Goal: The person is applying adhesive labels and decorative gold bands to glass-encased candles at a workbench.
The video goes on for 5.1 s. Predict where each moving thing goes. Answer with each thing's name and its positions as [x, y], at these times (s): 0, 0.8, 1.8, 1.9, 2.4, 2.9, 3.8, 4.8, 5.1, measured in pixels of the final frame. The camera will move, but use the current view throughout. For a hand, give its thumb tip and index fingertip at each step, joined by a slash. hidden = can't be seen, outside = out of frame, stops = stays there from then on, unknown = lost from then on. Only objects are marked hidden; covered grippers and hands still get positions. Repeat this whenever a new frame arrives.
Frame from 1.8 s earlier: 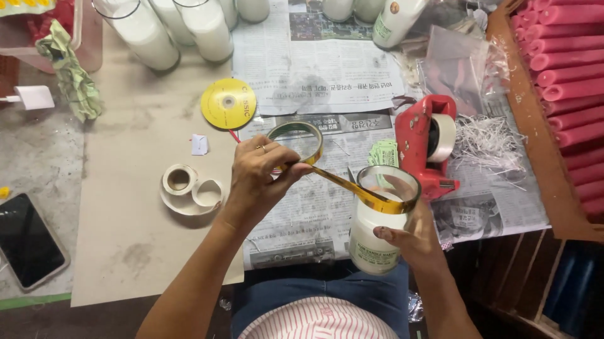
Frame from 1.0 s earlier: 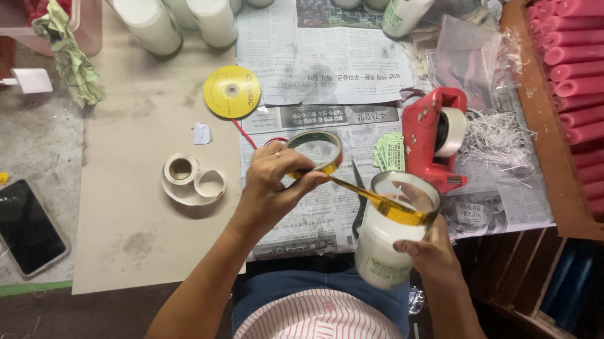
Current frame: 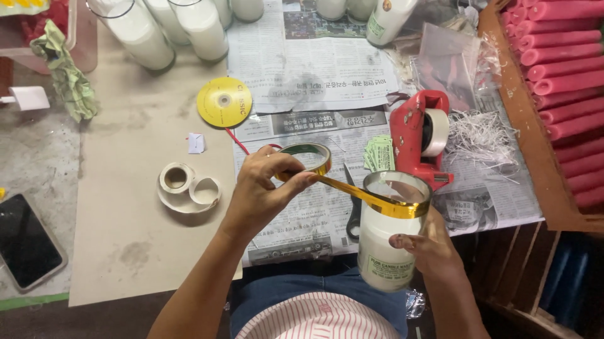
white candle in labeled glass jar: [391, 232] [389, 254] [359, 290] [357, 288] [351, 276] [368, 277] [356, 286] [325, 271] [345, 260]
gold foil tape roll: [302, 162] [340, 176] [302, 233] [300, 233] [295, 231] [277, 198] [339, 214] [271, 227] [280, 214]
left hand: [318, 176]/[306, 178] [346, 199]/[336, 196] [331, 257]/[306, 256] [331, 252]/[305, 255] [329, 243]/[303, 255] [285, 235]/[275, 223] [326, 237]/[327, 230] [296, 236]/[285, 240] [300, 249]/[281, 242]
right hand: [393, 240]/[392, 191] [419, 275]/[377, 204] [380, 258]/[340, 237] [381, 255]/[340, 237] [360, 290]/[349, 233] [381, 300]/[363, 234] [383, 316]/[336, 252] [342, 285]/[326, 235] [361, 275]/[338, 217]

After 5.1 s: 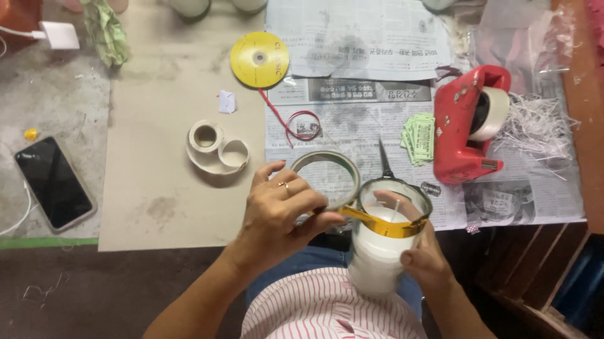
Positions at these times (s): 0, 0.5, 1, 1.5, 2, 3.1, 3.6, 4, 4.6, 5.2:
white candle in labeled glass jar: [386, 237] [392, 263] [383, 261] [356, 222] [355, 165] [364, 167] stops
gold foil tape roll: [324, 183] [349, 156] [380, 179] [370, 150] [358, 105] [360, 105] [372, 99] [373, 97] [351, 81] [267, 116]
black-handled scissors: [387, 170] [387, 170] [387, 170] [387, 170] [387, 170] [440, 181] [451, 148] [422, 138] [433, 139] [390, 141]
left hand: [344, 221]/[321, 212] [344, 187]/[342, 177] [362, 201]/[365, 196] [358, 175]/[361, 165] [356, 127]/[356, 121] [363, 127]/[354, 129] [353, 117]/[357, 126] [353, 115]/[355, 125] [344, 104]/[350, 109] [289, 143]/[288, 120]
right hand: [404, 255]/[376, 193] [421, 297]/[374, 221] [424, 292]/[353, 231] [375, 260]/[354, 184] [370, 189]/[345, 136] [448, 204]/[451, 182] [489, 172]/[467, 149] [441, 153]/[442, 151] [450, 151]/[452, 158] [390, 174]/[396, 161]

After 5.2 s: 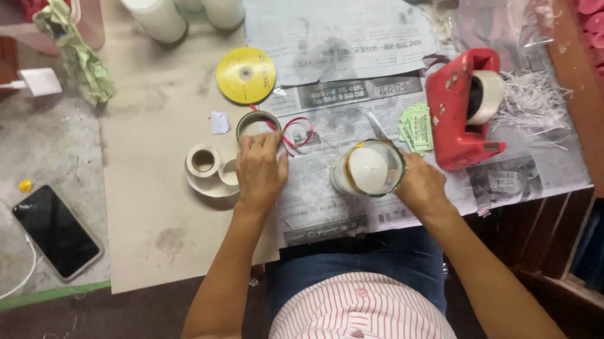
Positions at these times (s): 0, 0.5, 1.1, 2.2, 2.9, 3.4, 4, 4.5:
white candle in labeled glass jar: [366, 169] [367, 172] [366, 126] stops
black-handled scissors: [385, 139] [395, 157] stops
strip of clear tape: hidden hidden hidden [470, 180] [444, 202] [400, 192] [369, 193] [372, 179]
left hand: [285, 157]/[280, 135] [370, 204]/[369, 135] [385, 157]/[353, 94] [341, 184]/[297, 136] [443, 211]/[426, 183] [394, 189]/[390, 190] [368, 190]/[365, 191] [356, 182]/[350, 179]
right hand: [390, 172]/[394, 158] [362, 217]/[376, 179] [468, 139]/[475, 120] [477, 173]/[477, 174] [452, 198]/[446, 206] [461, 183]/[399, 175] [392, 171]/[372, 176] [389, 178]/[391, 175]

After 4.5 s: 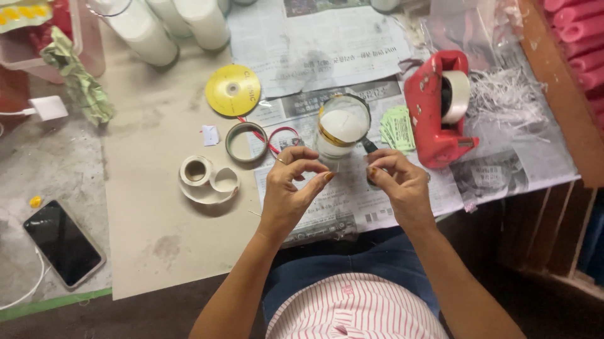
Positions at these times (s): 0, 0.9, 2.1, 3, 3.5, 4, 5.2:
strip of clear tape: [349, 173] [345, 143] [349, 118] hidden hidden hidden hidden
strip of clear tape: hidden hidden hidden hidden hidden [457, 123] [440, 191]
left hand: [331, 175]/[326, 173] [326, 140]/[320, 138] [323, 120]/[319, 118] [346, 138]/[344, 140] [355, 141]/[346, 139] [349, 161]/[332, 139] [349, 160]/[317, 90]
right hand: [367, 172]/[370, 169] [365, 147]/[367, 144] [378, 119]/[379, 116] [357, 137]/[363, 139] [441, 113]/[440, 100] [459, 131]/[457, 133] [447, 195]/[443, 193]

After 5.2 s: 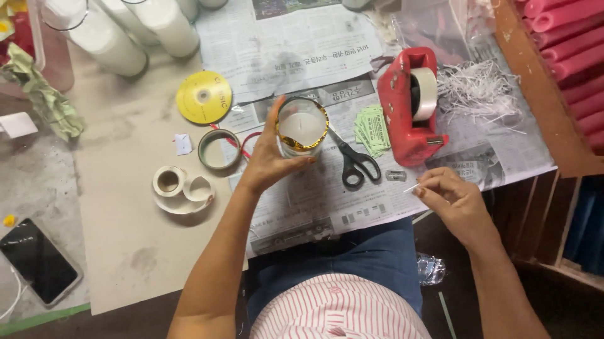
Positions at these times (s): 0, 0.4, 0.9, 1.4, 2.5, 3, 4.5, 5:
white candle in labeled glass jar: [301, 128] [309, 140] [310, 136] [310, 136] [310, 136] [310, 136] [297, 138] [304, 143]
strip of clear tape: [411, 189] [343, 180] [326, 184] [319, 186] [309, 155] [310, 145] hidden hidden
left hand: [315, 163]/[278, 93] [326, 166]/[266, 126] [313, 189]/[310, 192] [307, 185]/[308, 187] [291, 156]/[285, 152] [292, 151]/[285, 146] [321, 155]/[309, 159] [305, 175]/[294, 159]
right hand: [417, 193]/[414, 192] [349, 180]/[350, 182] [337, 179]/[335, 181] [347, 192]/[333, 176] [329, 158]/[331, 156] [330, 150]/[345, 138] [450, 113]/[441, 100] [432, 124]/[430, 126]

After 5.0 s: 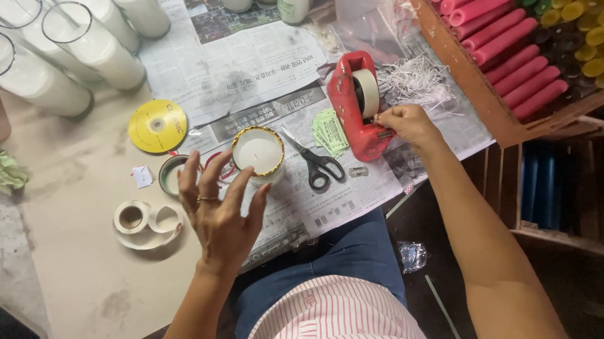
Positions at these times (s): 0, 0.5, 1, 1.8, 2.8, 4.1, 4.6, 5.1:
strip of clear tape: [374, 116] [393, 161] [378, 173] [284, 194] [282, 193] [264, 161] [266, 171] hidden
left hand: [264, 184]/[249, 170] [228, 186]/[225, 180] [270, 185]/[224, 136] [287, 218]/[261, 199] [262, 200]/[261, 201] [245, 167]/[236, 165] [259, 178]/[260, 173] [269, 173]/[258, 178]
right hand: [378, 118]/[377, 120] [395, 155]/[396, 158] [383, 169]/[383, 168] [287, 190]/[296, 199] [301, 188]/[302, 186] [290, 159]/[297, 151] [275, 174]/[269, 172] [275, 168]/[270, 167]

